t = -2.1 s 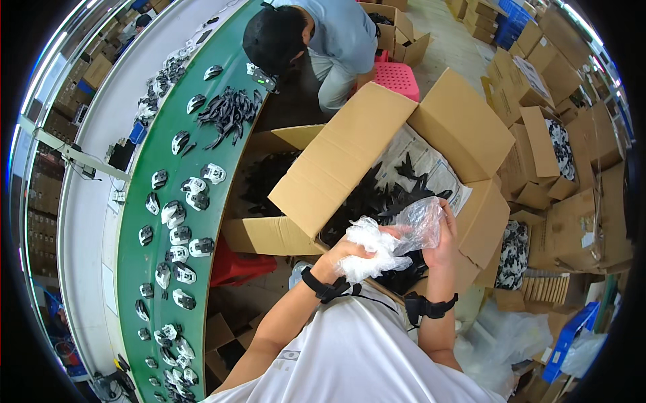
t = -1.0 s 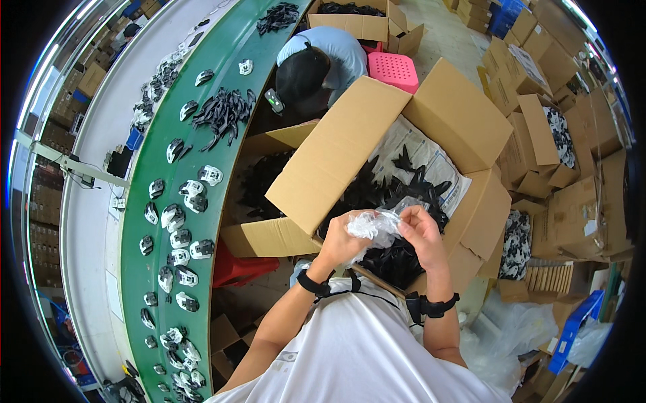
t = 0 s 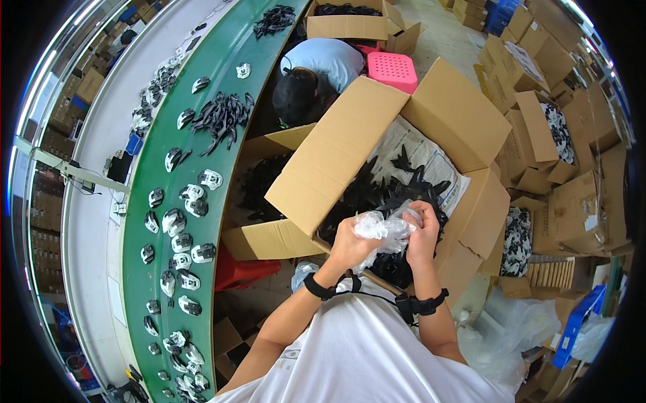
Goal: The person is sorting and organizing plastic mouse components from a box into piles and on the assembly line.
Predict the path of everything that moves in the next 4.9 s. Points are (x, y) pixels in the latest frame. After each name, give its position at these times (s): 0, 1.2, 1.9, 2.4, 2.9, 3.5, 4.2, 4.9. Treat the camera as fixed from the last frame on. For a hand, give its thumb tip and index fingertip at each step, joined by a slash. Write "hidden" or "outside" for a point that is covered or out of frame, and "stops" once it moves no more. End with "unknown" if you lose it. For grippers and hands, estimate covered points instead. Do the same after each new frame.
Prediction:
clear plastic bag with crumpled white wrapping: (385, 230) (377, 238) (371, 237) (356, 218) (363, 207) (363, 202) (376, 204) (371, 201)
left hand: (378, 241)/(381, 227) (388, 243)/(391, 222) (375, 233)/(376, 230) (356, 209)/(356, 193) (358, 209)/(367, 203) (361, 218)/(360, 202) (364, 231)/(370, 205) (346, 207)/(372, 200)
right hand: (404, 215)/(409, 207) (399, 210)/(402, 206) (372, 235)/(381, 236) (363, 249)/(368, 229) (371, 230)/(375, 228) (365, 238)/(373, 235) (376, 223)/(383, 232) (369, 226)/(376, 218)

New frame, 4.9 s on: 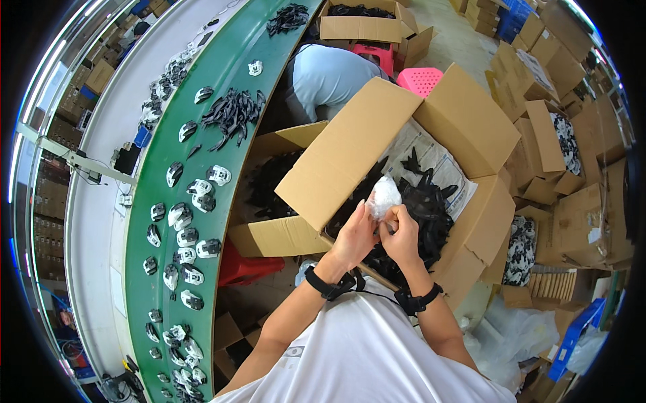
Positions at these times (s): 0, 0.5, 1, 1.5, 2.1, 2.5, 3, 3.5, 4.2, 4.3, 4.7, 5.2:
clear plastic bag with crumpled white wrapping: (385, 196) (401, 200) (385, 215) (366, 214) (379, 216) (386, 209) (378, 212) (378, 223) (394, 236) (391, 242) (392, 245) (401, 247)
left hand: (360, 201)/(386, 196) (382, 229)/(387, 212) (390, 225)/(387, 197) (365, 211)/(359, 202) (362, 217)/(359, 223) (382, 232)/(366, 242) (384, 237)/(374, 242) (391, 249)/(376, 252) (385, 228)/(378, 201) (400, 229)/(397, 219) (402, 233)/(407, 233) (383, 212)/(405, 217)
right hand: (382, 222)/(389, 215) (403, 210)/(418, 218) (391, 226)/(409, 230) (366, 237)/(381, 235) (367, 238)/(375, 241) (397, 220)/(405, 224) (388, 224)/(396, 220) (390, 233)/(395, 228) (407, 234)/(417, 235) (397, 236)/(408, 240) (393, 235)/(395, 218) (390, 254)/(404, 224)

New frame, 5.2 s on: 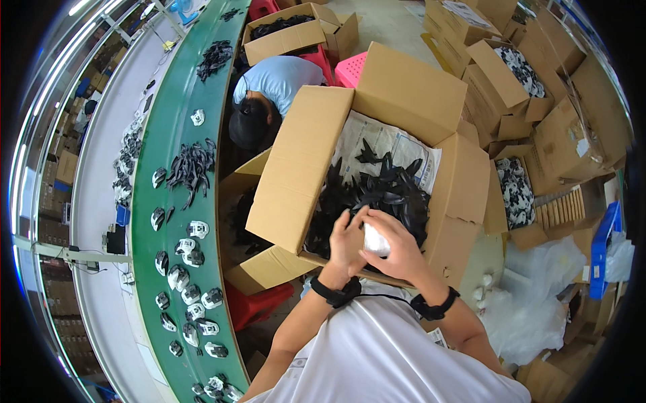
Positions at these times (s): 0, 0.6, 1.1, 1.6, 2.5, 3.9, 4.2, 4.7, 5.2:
clear plastic bag with crumpled white wrapping: (376, 239) (484, 289) (459, 309) (460, 326) hidden hidden hidden hidden hidden
bunch of black plastic mouse parts: hidden hidden hidden hidden (374, 216) (366, 208) (365, 197) (361, 177) (256, 168)
left hand: (347, 212)/(372, 208) (336, 231)/(324, 219) (328, 230)/(311, 214) (318, 225)/(306, 208) (342, 230)/(320, 221) (361, 213)/(354, 221) (363, 202)/(359, 210) (366, 177)/(365, 180) (259, 163)/(268, 160)
right hand: (367, 249)/(368, 217) (479, 285)/(494, 279) (454, 311)/(461, 304) (473, 327)/(469, 332) (390, 208)/(411, 194) (370, 215)/(383, 202) (375, 206)/(381, 192) (382, 180)/(385, 160) (279, 158)/(285, 133)

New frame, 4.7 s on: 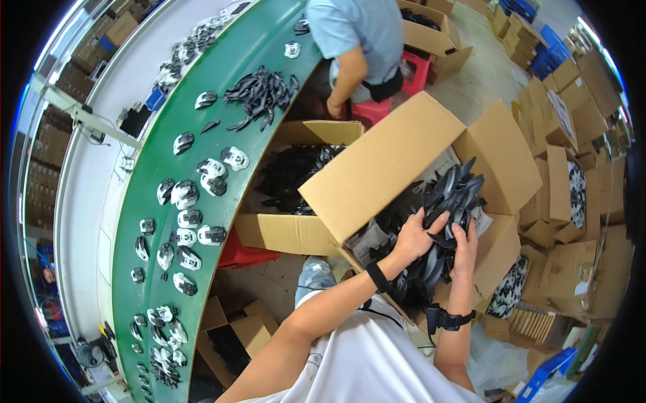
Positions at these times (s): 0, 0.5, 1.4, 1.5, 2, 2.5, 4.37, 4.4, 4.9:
bunch of black plastic mouse parts: (444, 214) (374, 151) (304, 169) (306, 171) (306, 171) (306, 171) hidden hidden hidden
bunch of black plastic mouse parts: hidden hidden hidden hidden hidden (423, 238) (399, 258) stops
left hand: (446, 215)/(435, 213) (377, 147)/(377, 145) (300, 176)/(294, 162) (293, 179)/(290, 167) (321, 188)/(324, 175) (418, 224)/(416, 190) (395, 260)/(381, 237) (395, 260)/(381, 238) (405, 256)/(376, 248)
right hand: (455, 225)/(462, 208) (397, 154)/(407, 131) (320, 163)/(328, 152) (317, 156)/(319, 151) (418, 179)/(420, 171) (449, 204)/(466, 195) (417, 267)/(432, 254) (416, 267)/(432, 255) (418, 269)/(428, 261)

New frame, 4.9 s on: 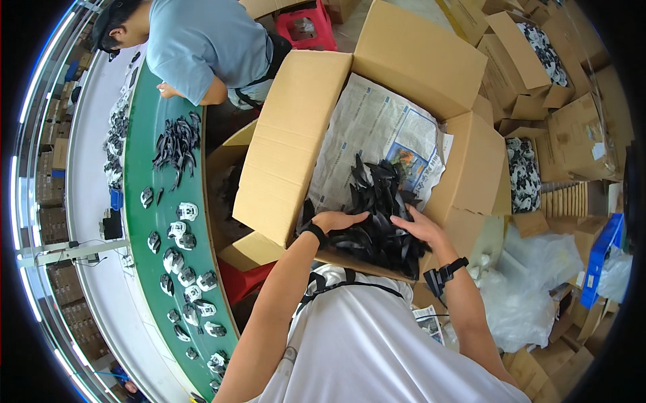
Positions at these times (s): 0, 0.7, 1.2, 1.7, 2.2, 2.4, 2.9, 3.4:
bunch of black plastic mouse parts: (380, 212) (388, 215) (386, 207) (395, 190) (335, 148) (272, 140) (264, 180) (272, 180)
left hand: (370, 216)/(346, 218) (385, 206)/(376, 220) (391, 206)/(381, 216) (393, 179)/(384, 174) (279, 165)/(291, 145) (219, 170)/(236, 151) (224, 185)/(237, 188) (266, 219)/(268, 219)
right hand: (392, 221)/(407, 203) (405, 221)/(408, 218) (392, 215)/(399, 208) (398, 189)/(412, 177) (300, 175)/(319, 141) (237, 176)/(244, 137) (239, 187)/(234, 164) (286, 181)/(279, 167)

